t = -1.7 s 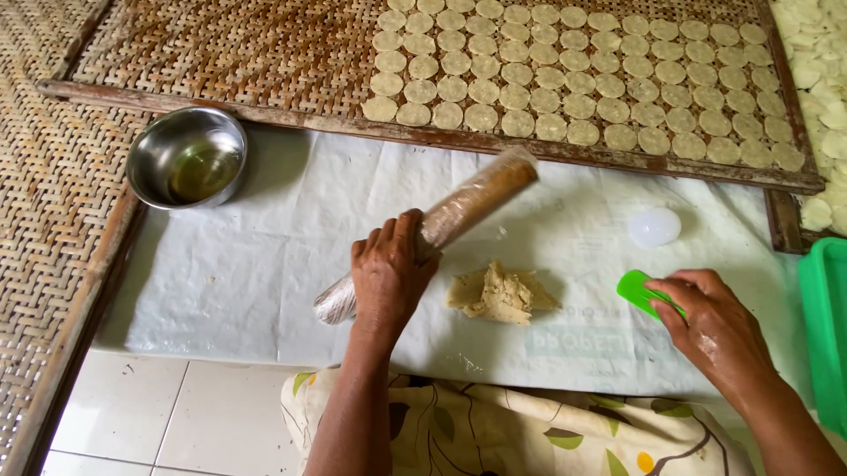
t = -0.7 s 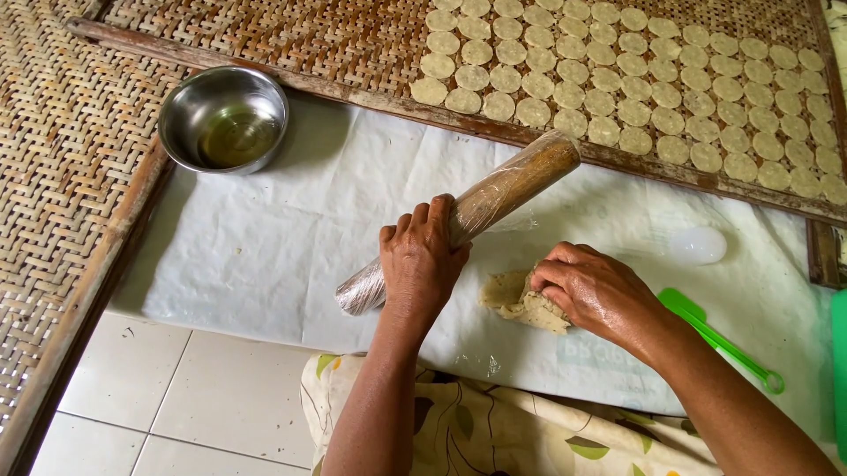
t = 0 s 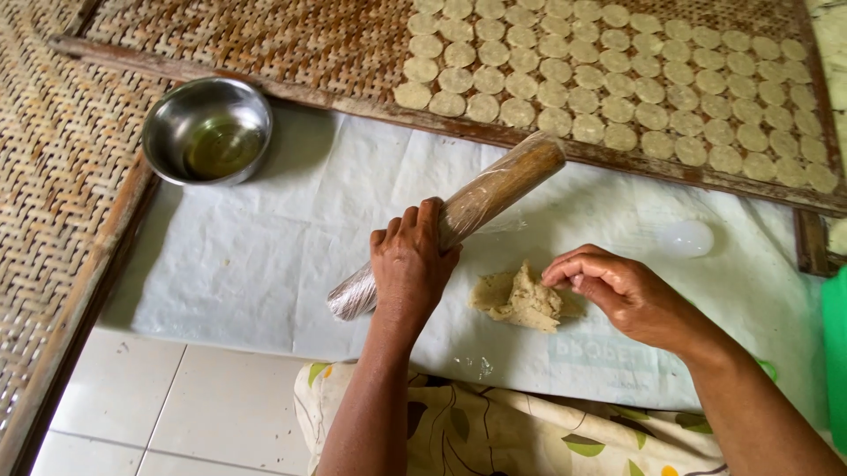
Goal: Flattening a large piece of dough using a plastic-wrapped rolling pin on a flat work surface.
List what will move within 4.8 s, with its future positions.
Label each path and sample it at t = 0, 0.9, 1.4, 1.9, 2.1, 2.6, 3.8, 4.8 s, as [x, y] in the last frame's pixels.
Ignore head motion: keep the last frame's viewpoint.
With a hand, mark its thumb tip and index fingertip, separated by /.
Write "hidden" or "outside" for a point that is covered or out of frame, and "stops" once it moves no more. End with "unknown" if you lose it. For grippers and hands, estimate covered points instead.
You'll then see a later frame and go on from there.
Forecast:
plastic-wrapped wooden rolling pin: [446, 225] [455, 248] [461, 256] [454, 269] [459, 271] [540, 289] [501, 270] [527, 315]
left hand: [454, 249]/[436, 209] [461, 274]/[452, 227] [465, 281]/[462, 232] [463, 286]/[461, 237] [466, 289]/[464, 242] [516, 306]/[540, 265] [472, 233]/[478, 183] [524, 336]/[506, 291]
right hand: [581, 289]/[552, 284] outside outside outside outside [609, 341]/[616, 269] [549, 235]/[536, 221] [569, 353]/[579, 303]

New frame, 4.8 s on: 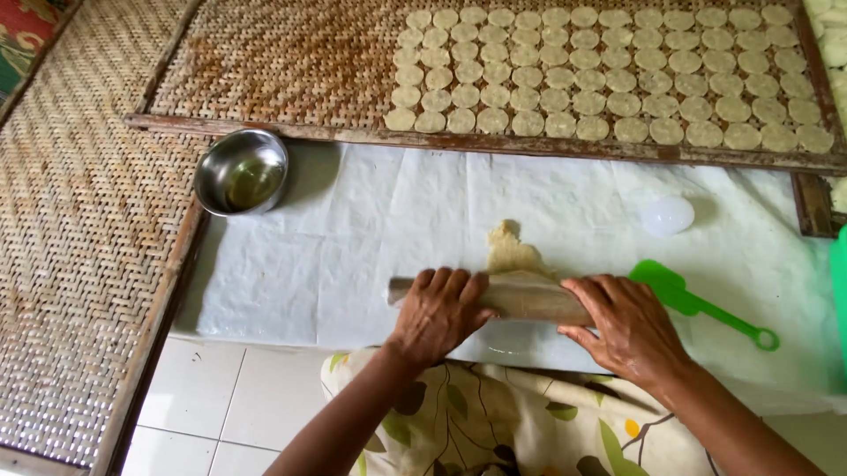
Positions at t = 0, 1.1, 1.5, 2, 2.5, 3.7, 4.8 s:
plastic-wrapped wooden rolling pin: [510, 297] [495, 289] [500, 261] [498, 285] [510, 301] [498, 253] [519, 308]
left hand: [496, 315]/[482, 276] [464, 266]/[476, 216] [453, 214]/[467, 177] [464, 261]/[461, 208] [480, 290]/[468, 250] [457, 214]/[471, 166] [496, 332]/[480, 280]
right hand: [564, 333]/[566, 284] [546, 268]/[537, 247] [535, 215]/[533, 211] [542, 253]/[537, 228] [560, 285]/[566, 245] [531, 204]/[539, 207] [551, 327]/[589, 279]

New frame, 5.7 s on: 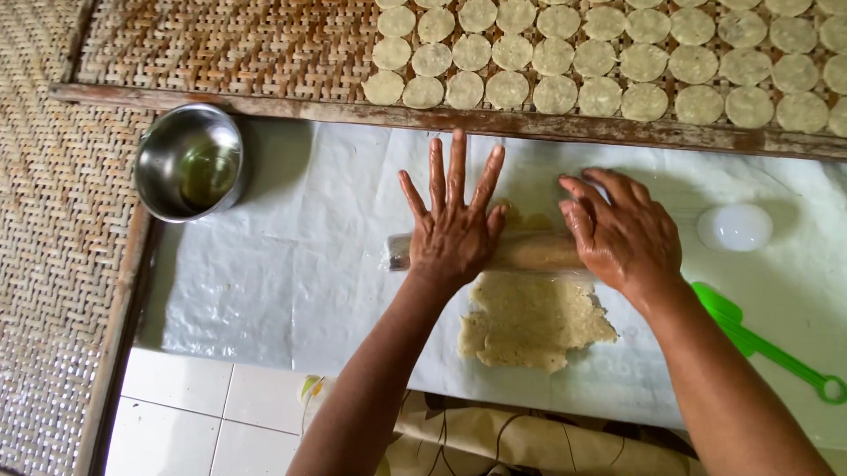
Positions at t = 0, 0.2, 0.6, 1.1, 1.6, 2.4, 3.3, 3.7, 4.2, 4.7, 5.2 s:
plastic-wrapped wooden rolling pin: [521, 253] [519, 248] [530, 276] [546, 326] [672, 170] [697, 162] [537, 327] [532, 307] [535, 280] [541, 269] [537, 288]
piece of pale yellow dough: [532, 301] [532, 301] [532, 301] [532, 301] [538, 290] [571, 323] [548, 324] stops
left hand: [500, 205]/[496, 148] [499, 183]/[498, 127] [511, 257]/[487, 203] [504, 334]/[504, 289] [515, 206]/[506, 194] [545, 331]/[552, 334] [493, 311]/[477, 266] [473, 283]/[470, 225] [459, 249]/[465, 183] [462, 215]/[464, 151] [491, 256]/[469, 208]
right hand: [574, 207]/[571, 180] [569, 192]/[571, 177] [574, 254]/[580, 205] [610, 333]/[598, 283] [688, 289]/[721, 236] [702, 282]/[735, 230] [579, 349]/[585, 284] [583, 284]/[574, 244] [587, 229]/[583, 209] [575, 205]/[577, 188] [586, 244]/[582, 200]

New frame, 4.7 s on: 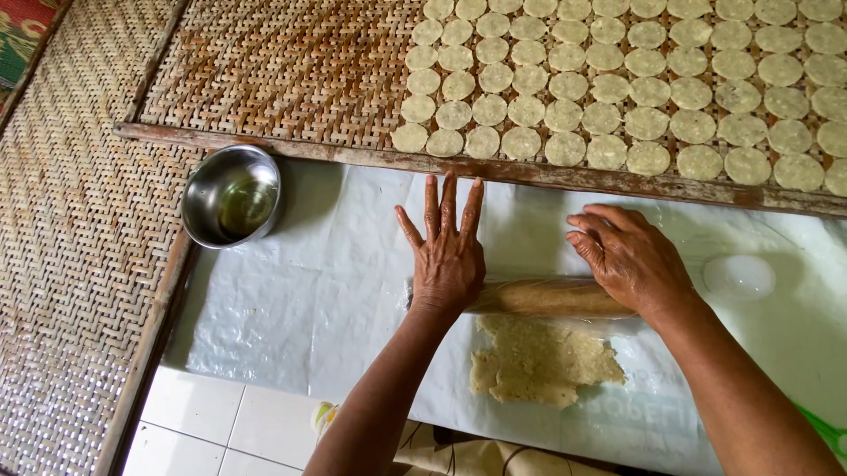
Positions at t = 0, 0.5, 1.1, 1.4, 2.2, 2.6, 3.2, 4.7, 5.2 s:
plastic-wrapped wooden rolling pin: [540, 297] [535, 314] [542, 338] [545, 361] [540, 303] [541, 277] [549, 313] [568, 276] [568, 276]
green plastic spatula with ring handle: [814, 423] [814, 423] [814, 423] [814, 423] [814, 423] [814, 423] [814, 423] [766, 398] [776, 405]
left hand: [468, 242]/[472, 184] [493, 282]/[474, 236] [499, 333]/[482, 286] [504, 377]/[486, 320] [506, 277]/[494, 223] [507, 216]/[504, 161] [517, 300]/[496, 250] [483, 294]/[494, 272] [476, 296]/[493, 272]
right hand: [573, 239]/[576, 223] [583, 276]/[580, 234] [600, 325]/[602, 282] [603, 374]/[617, 323] [594, 274]/[592, 240] [582, 218]/[584, 212] [599, 295]/[602, 256] [730, 392]/[753, 349] [746, 411]/[767, 387]

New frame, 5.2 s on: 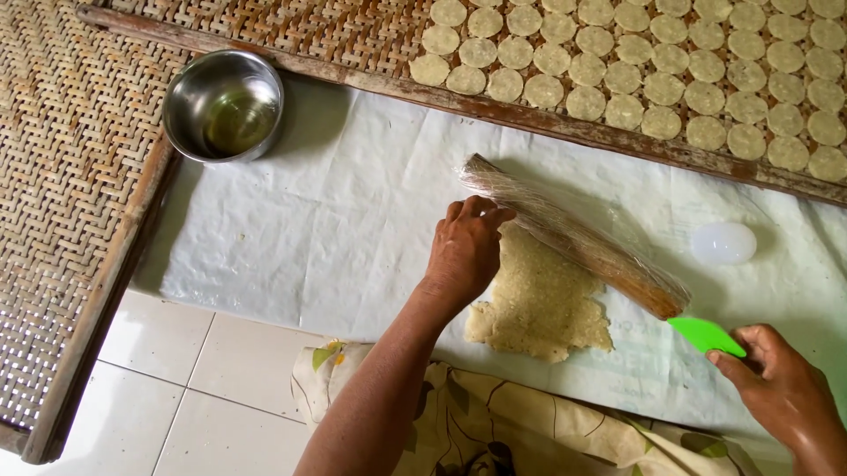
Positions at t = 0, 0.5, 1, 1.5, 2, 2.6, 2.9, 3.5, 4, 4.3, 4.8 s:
green plastic spatula with ring handle: [741, 354] [602, 278] [602, 277] [604, 283] [613, 288] [642, 288] [647, 292] stops
left hand: [492, 236]/[511, 214] [494, 238]/[511, 219] [500, 242]/[515, 221] [496, 249]/[513, 230] [491, 259]/[509, 244] [514, 297]/[526, 296] [514, 297]/[522, 298] [502, 294]/[513, 289] [506, 278]/[513, 277] [516, 283]/[513, 286] [521, 289]/[518, 284]
right hand: [712, 360]/[730, 342] [568, 292]/[540, 252] [564, 289]/[540, 249] [557, 293]/[545, 255] [566, 294]/[555, 253] [599, 283]/[593, 242] [603, 285]/[599, 246] stops

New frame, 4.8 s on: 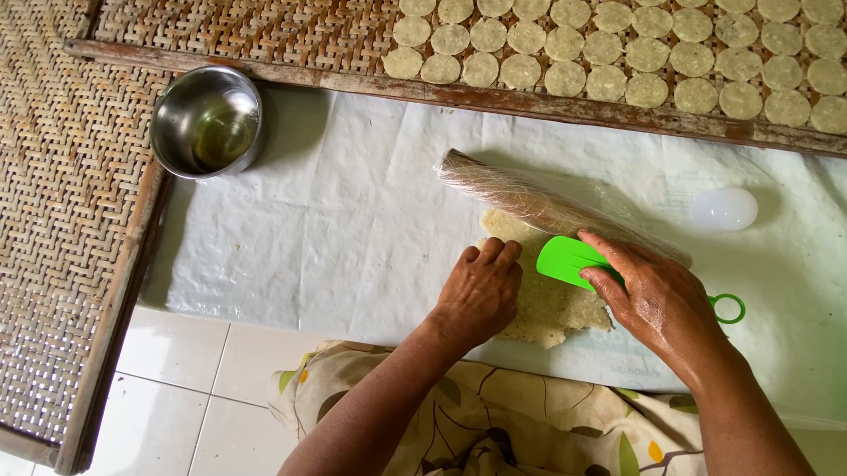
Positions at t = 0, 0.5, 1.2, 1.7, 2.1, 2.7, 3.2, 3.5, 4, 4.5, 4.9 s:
green plastic spatula with ring handle: [634, 283] [608, 286] [586, 299] [599, 291] [587, 297] [610, 289] [612, 293] [611, 299] [601, 304] [607, 305] [624, 299]
left hand: [509, 284]/[507, 279] [468, 263]/[474, 260] [483, 284]/[473, 280] [480, 285]/[480, 285] [478, 285]/[479, 288] [491, 296]/[501, 296] [485, 289]/[490, 281] [486, 289]/[492, 284] [489, 293]/[494, 284] [487, 291]/[496, 289] [494, 303]/[504, 294]
right hand: [591, 280]/[585, 237] [561, 288]/[552, 247] [545, 295]/[530, 264] [549, 295]/[538, 262] [546, 299]/[532, 268] [569, 291]/[557, 245] [570, 293]/[560, 248] [562, 305]/[548, 261] [548, 309]/[542, 286] [561, 307]/[542, 268] [577, 300]/[563, 256]

